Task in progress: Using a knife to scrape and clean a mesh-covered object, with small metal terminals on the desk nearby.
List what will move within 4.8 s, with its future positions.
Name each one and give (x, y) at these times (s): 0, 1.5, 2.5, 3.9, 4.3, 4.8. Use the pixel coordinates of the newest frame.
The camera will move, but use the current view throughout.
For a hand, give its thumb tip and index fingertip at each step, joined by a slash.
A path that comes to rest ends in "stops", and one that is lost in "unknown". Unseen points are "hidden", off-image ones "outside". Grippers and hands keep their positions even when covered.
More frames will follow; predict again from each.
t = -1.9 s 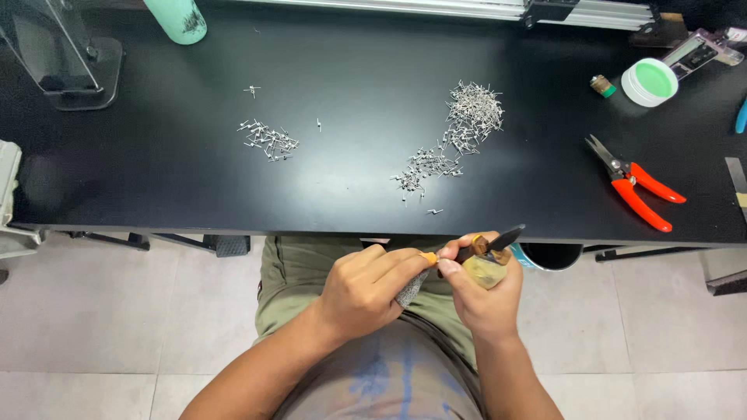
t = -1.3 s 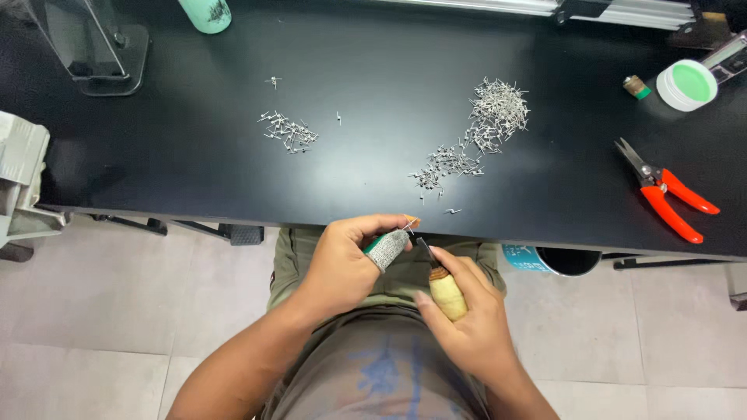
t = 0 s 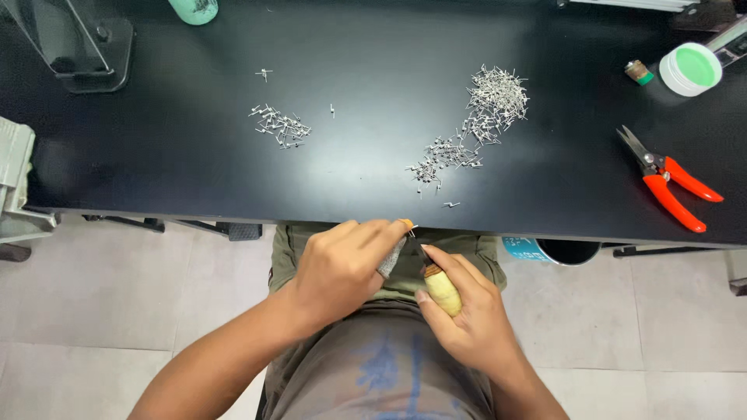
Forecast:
yellow and black pliers: hidden hidden hidden (452, 319) (445, 326) (496, 290)
small metal terminal: (412, 229) (408, 224) (406, 224) (379, 348) (380, 344) (380, 329)
left hand: (358, 257)/(406, 224) (389, 242)/(411, 229) (363, 258)/(403, 230) (364, 346)/(356, 347) (369, 339)/(359, 346) (367, 325)/(347, 337)
right hand: (422, 292)/(424, 249) (424, 291)/(425, 249) (425, 289)/(423, 247) (446, 332)/(427, 321) (434, 336)/(423, 319) (484, 309)/(466, 293)

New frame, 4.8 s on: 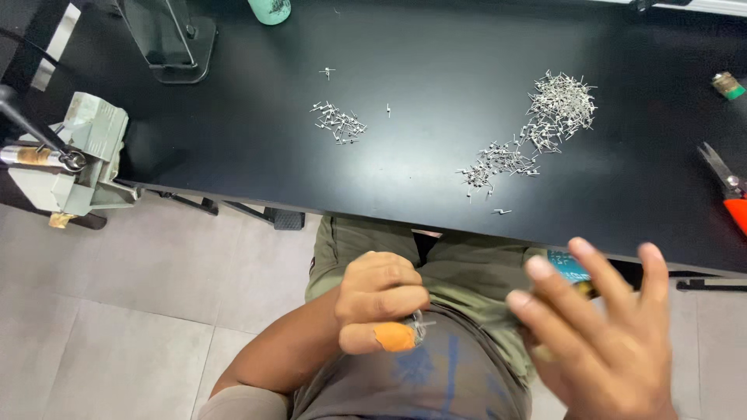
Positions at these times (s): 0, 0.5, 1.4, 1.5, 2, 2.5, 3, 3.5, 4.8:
knife with pale yellow handle: hidden (534, 213) (563, 274) (558, 277) (487, 286) stops
yellow and black pliers: (549, 301) (547, 281) (545, 255) (540, 257) hidden hidden hidden hidden hidden
green-handled holder tool: hidden (317, 149) (374, 202) (381, 209) (417, 242) (420, 249) hidden hidden (416, 240)
small metal terminal: (425, 324) (397, 248) (362, 149) stops
small metal terminal: (501, 212) (501, 212) (501, 269) (492, 262) (451, 226) (456, 235) (461, 225) (462, 227) (454, 229)
left hand: (412, 319)/(390, 329) (341, 134)/(329, 118) (478, 271)/(500, 266) (470, 271)/(497, 270) (445, 244)/(459, 224) (445, 251)/(464, 232) (414, 258)/(456, 221) (412, 247)/(456, 223) (432, 245)/(456, 230)
right hand: (534, 319)/(516, 300) (514, 222)/(515, 201) (501, 270)/(535, 247) (499, 272)/(531, 251) (470, 298)/(476, 248) (461, 294)/(470, 252) (462, 294)/(469, 252) (464, 287)/(474, 246) (465, 294)/(470, 251)

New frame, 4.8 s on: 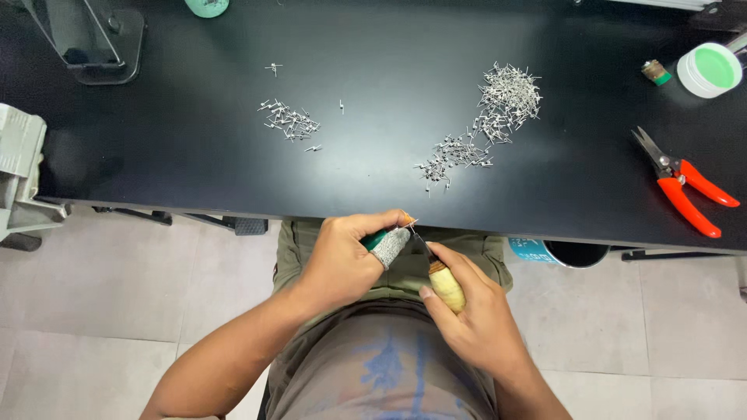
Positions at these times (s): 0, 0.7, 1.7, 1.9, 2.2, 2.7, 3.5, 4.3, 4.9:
knife with pale yellow handle: (444, 280) (448, 280) (438, 290) (457, 298) hidden hidden (486, 182) (466, 172) (519, 251)
yellow and black pliers: hidden hidden hidden (451, 257) (471, 312) (452, 333) hidden hidden (502, 235)
green-handled holder tool: (375, 239) hidden (376, 257) hidden hidden hidden (272, 154) (270, 200) (334, 223)
small metal terminal: (412, 224) (410, 221) (401, 290) (399, 308) (395, 340) (388, 352) hidden hidden hidden
left hand: (391, 243)/(413, 226) (368, 256)/(408, 228) (400, 241)/(401, 235) (389, 271)/(400, 257) (376, 342)/(378, 337) (378, 349)/(370, 349) (297, 137)/(276, 121) (294, 186)/(284, 154) (437, 257)/(458, 255)
right hand: (426, 289)/(429, 246) (430, 288)/(432, 243) (436, 289)/(434, 249) (452, 287)/(446, 253) (466, 331)/(451, 316) (447, 338)/(426, 329) (462, 193)/(472, 174) (450, 187)/(451, 160) (464, 252)/(490, 229)

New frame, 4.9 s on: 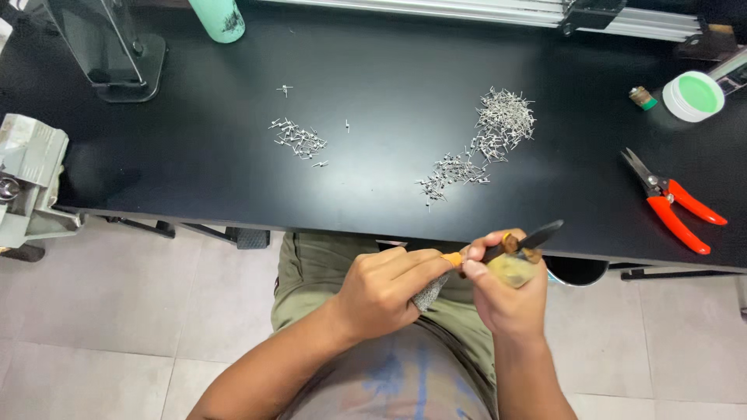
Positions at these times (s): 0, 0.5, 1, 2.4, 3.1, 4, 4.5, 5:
knife with pale yellow handle: (517, 262) (464, 282) (440, 290) (441, 289) (442, 292) (442, 291) (436, 295) hidden
yellow and black pliers: (501, 247) hidden hidden hidden hidden hidden hidden (465, 316)
green-handled holder tool: (340, 234) (389, 252) (380, 255) (378, 246) (379, 247) (381, 259) hidden hidden
small metal terminal: hidden (422, 238) (414, 238) (421, 234) (419, 241) (409, 241) (400, 281) (385, 348)
left hand: (439, 266)/(459, 264) (411, 251)/(426, 230) (409, 254)/(421, 234) (397, 253)/(421, 237) (390, 256)/(420, 247) (404, 250)/(408, 239) (403, 254)/(405, 245) (373, 337)/(355, 348)
right hand: (465, 264)/(489, 241) (441, 290)/(459, 238) (423, 296)/(428, 253) (424, 295)/(431, 251) (426, 296)/(430, 255) (429, 297)/(429, 257) (428, 299)/(429, 257) (466, 333)/(441, 317)

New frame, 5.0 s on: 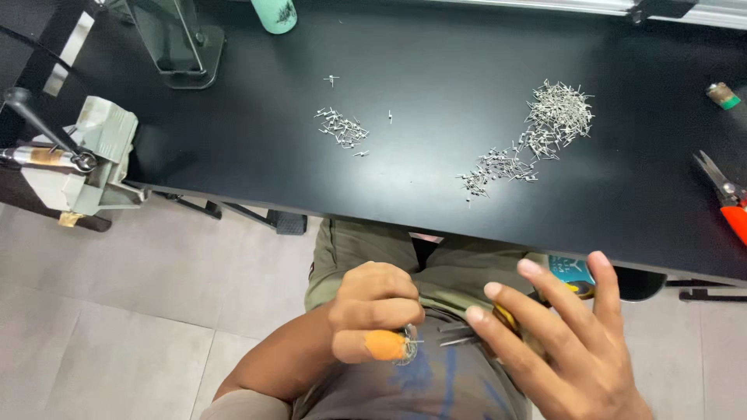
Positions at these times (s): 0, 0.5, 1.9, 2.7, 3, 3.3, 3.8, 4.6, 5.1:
knife with pale yellow handle: hidden hidden (512, 200) (576, 151) (628, 172) (580, 258) (543, 294) (477, 299) (479, 300)
yellow and black pliers: (502, 317) (484, 333) hidden hidden hidden (565, 244) (524, 273) hidden hidden
left hand: (404, 329)/(385, 337) (403, 337)/(385, 344) (347, 138)/(336, 124) (433, 242)/(439, 219) (449, 244)/(458, 226) (468, 278)/(493, 264) (459, 293)/(492, 278) (449, 256)/(459, 241) (425, 244)/(452, 233)
right hand: (502, 335)/(476, 316) (471, 334)/(454, 326) (489, 212)/(498, 183) (519, 157)/(550, 135) (564, 178)/(605, 149) (538, 269)/(560, 238) (489, 288)/(517, 270) (458, 303)/(466, 261) (461, 304)/(470, 261)

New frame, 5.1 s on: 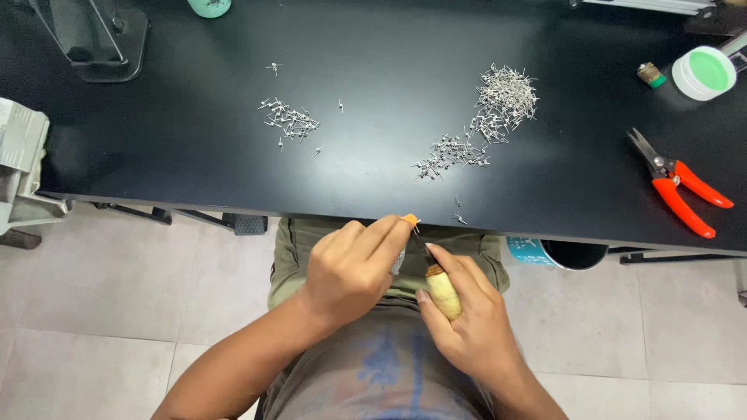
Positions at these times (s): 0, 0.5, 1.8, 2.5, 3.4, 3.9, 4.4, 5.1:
green-handled holder tool: hidden hidden (376, 239) (372, 240) hidden hidden (373, 265) (364, 246)
small metal terminal: (417, 224) (411, 231) (417, 226) (413, 226) (415, 225) (411, 234) (408, 243) (403, 234)
left hand: (382, 235)/(408, 222) (398, 239)/(408, 229) (403, 240)/(417, 229) (405, 242)/(417, 232) (388, 238)/(405, 239) (391, 243)/(408, 238) (383, 250)/(404, 253) (392, 248)/(407, 235)

